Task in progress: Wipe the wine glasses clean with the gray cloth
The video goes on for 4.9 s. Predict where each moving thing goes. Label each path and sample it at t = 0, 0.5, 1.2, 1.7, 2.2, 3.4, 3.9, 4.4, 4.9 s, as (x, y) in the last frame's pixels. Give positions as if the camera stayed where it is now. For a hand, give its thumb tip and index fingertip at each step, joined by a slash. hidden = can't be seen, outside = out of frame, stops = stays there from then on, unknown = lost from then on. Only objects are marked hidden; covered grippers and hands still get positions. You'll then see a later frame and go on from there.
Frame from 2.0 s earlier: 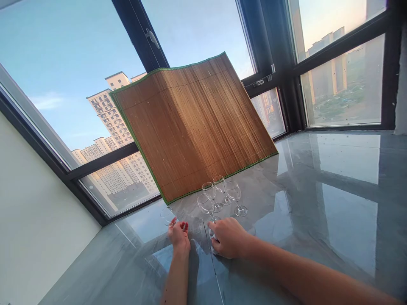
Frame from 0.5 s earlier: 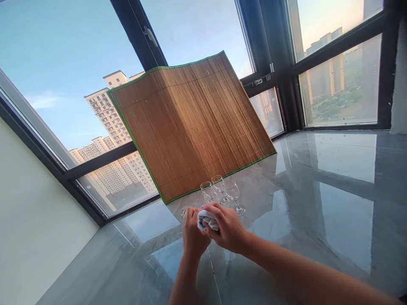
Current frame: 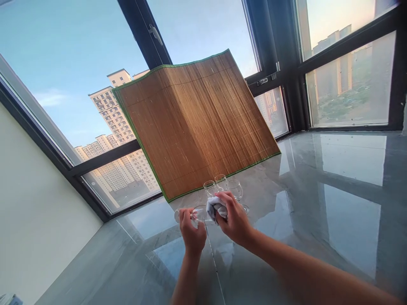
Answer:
gray cloth: (216, 208) (212, 212) (204, 218) (205, 219) (203, 222) (215, 252) (232, 254) stops
clear wine glass: (194, 215) (191, 214) (192, 216) (194, 217) (193, 219) (188, 211) (201, 209) (203, 209) (194, 210)
left hand: (199, 223)/(198, 214) (194, 222)/(193, 212) (199, 221)/(199, 215) (198, 221)/(199, 216) (195, 216)/(195, 220) (196, 216)/(193, 210) (210, 210)/(210, 211) (210, 217)/(208, 216) (206, 218)/(205, 221)
right hand: (217, 210)/(214, 195) (213, 217)/(210, 200) (209, 231)/(202, 201) (212, 236)/(201, 200) (205, 234)/(198, 207) (215, 243)/(208, 236) (227, 240)/(222, 233) unknown

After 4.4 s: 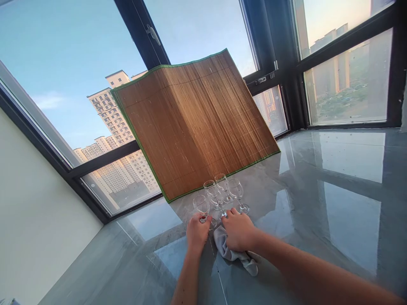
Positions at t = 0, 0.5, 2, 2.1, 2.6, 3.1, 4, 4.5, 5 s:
gray cloth: (233, 252) (233, 251) (234, 248) (234, 248) (232, 240) (224, 242) (245, 256) (252, 245) (247, 264)
clear wine glass: (204, 209) (194, 210) (200, 205) (199, 205) (170, 223) (171, 218) stops
clear wine glass: (212, 193) (212, 193) (212, 193) (212, 193) (212, 193) (198, 204) (177, 211) stops
clear wine glass: (238, 196) (238, 196) (238, 196) (238, 196) (238, 196) (238, 196) (238, 197) (236, 192) (220, 205)
left hand: (211, 217)/(209, 216) (207, 218)/(206, 221) (210, 222)/(212, 213) (208, 222)/(210, 213) (179, 238)/(184, 227) (178, 235)/(182, 225) stops

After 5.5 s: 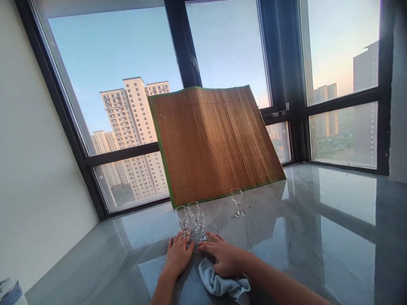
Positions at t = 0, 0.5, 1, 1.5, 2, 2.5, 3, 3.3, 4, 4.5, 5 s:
gray cloth: (223, 283) (254, 254) (255, 257) (219, 285) (231, 281) (229, 254) (229, 217) (229, 219) (227, 232) (233, 217) (240, 203)
clear wine glass: (237, 202) (237, 201) (237, 206) (207, 242) (209, 244) (210, 242) (211, 238) (218, 219) (213, 220) (218, 221) (223, 225)
left hand: (192, 242)/(191, 232) (190, 239)/(189, 232) (186, 236)/(174, 233) (190, 239)/(189, 244) (200, 238)/(192, 250) (214, 247)/(209, 243) (216, 241)/(214, 244) (220, 227)/(220, 227) (227, 234)/(224, 236) (223, 233)/(223, 232) (221, 235)/(223, 227)
right hand: (221, 272)/(197, 250) (249, 241)/(232, 226) (251, 243)/(233, 227) (236, 293)/(207, 266) (235, 297)/(231, 254) (239, 257)/(229, 229) (237, 222)/(230, 202) (235, 221)/(230, 200) (232, 236)/(223, 206) (237, 222)/(235, 196) (241, 208)/(247, 190)

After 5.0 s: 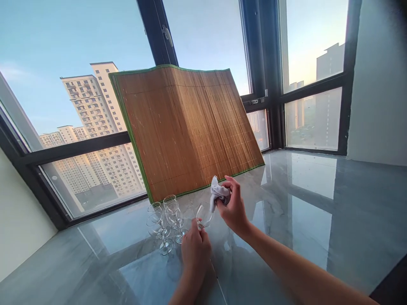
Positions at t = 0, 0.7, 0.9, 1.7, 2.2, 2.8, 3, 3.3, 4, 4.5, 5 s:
gray cloth: (219, 193) (209, 205) (215, 204) (207, 203) (206, 209) (208, 212) (207, 213) (209, 208) (209, 215) (210, 226) (214, 221)
clear wine glass: (202, 219) (203, 221) (207, 222) (202, 219) (203, 220) (204, 220) (204, 220) (205, 220) (205, 222) (206, 228) (210, 227)
left hand: (200, 230)/(202, 221) (199, 232)/(200, 221) (200, 233)/(203, 222) (198, 232)/(200, 222) (199, 233)/(200, 225) (199, 233)/(201, 227) (200, 234)/(203, 227) (200, 233)/(203, 228) (199, 235)/(202, 227) (199, 234)/(203, 228) (203, 237)/(208, 236)
right hand: (220, 199)/(225, 179) (220, 213)/(208, 188) (218, 207)/(215, 183) (213, 210)/(206, 193) (211, 209)/(205, 189) (213, 208)/(203, 196) (214, 216)/(198, 201) (216, 213)/(210, 187) (210, 207)/(204, 197) (211, 226)/(198, 210) (216, 231)/(203, 213)

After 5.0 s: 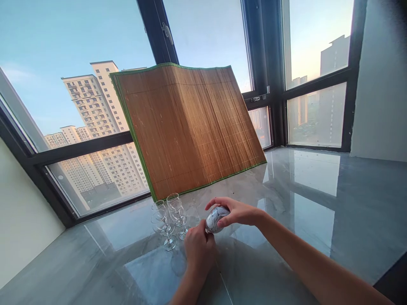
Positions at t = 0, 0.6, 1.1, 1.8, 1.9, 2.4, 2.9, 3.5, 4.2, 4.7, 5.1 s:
gray cloth: (217, 219) (215, 215) (214, 213) (213, 212) (214, 212) (213, 211) (214, 209) (215, 192) (216, 227) (219, 219) (215, 234)
clear wine glass: (212, 224) (211, 221) (210, 221) (210, 219) (210, 219) (210, 219) (210, 219) (208, 223) (195, 223) (196, 216) (200, 214)
left hand: (205, 234)/(210, 233) (209, 232)/(211, 236) (210, 233)/(211, 235) (210, 233)/(210, 235) (210, 233)/(210, 234) (211, 232)/(211, 234) (212, 232)/(213, 233) (212, 233)/(215, 227) (205, 220)/(210, 221) (205, 219)/(209, 220) unknown
right hand: (219, 228)/(206, 210) (218, 217)/(206, 198) (215, 208)/(206, 194) (215, 203)/(208, 191) (215, 203)/(209, 191) (217, 202)/(210, 192) (216, 200)/(211, 191) (222, 191)/(217, 185) (210, 224)/(203, 210) (218, 209)/(211, 198) (211, 228)/(200, 211)

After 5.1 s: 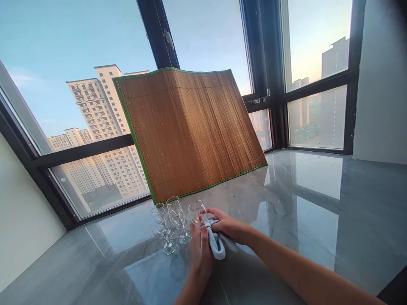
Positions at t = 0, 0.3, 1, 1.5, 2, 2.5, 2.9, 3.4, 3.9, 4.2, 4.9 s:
gray cloth: (215, 238) (216, 223) (226, 207) (225, 204) (212, 217) (214, 204) (213, 209) (208, 214) (208, 224) (207, 219) (207, 222)
clear wine glass: (180, 223) (180, 223) (181, 224) (186, 223) (201, 226) (203, 227) (200, 226) stops
clear wine glass: (198, 218) (210, 205) (226, 192) stops
right hand: (211, 232)/(200, 215) (215, 214)/(213, 200) (230, 200)/(233, 189) (229, 194)/(233, 182) (214, 202)/(215, 194) (216, 206)/(215, 193) (210, 211)/(208, 201) (212, 224)/(200, 201) (218, 229)/(199, 206) (216, 223)/(201, 200) (215, 226)/(202, 209)

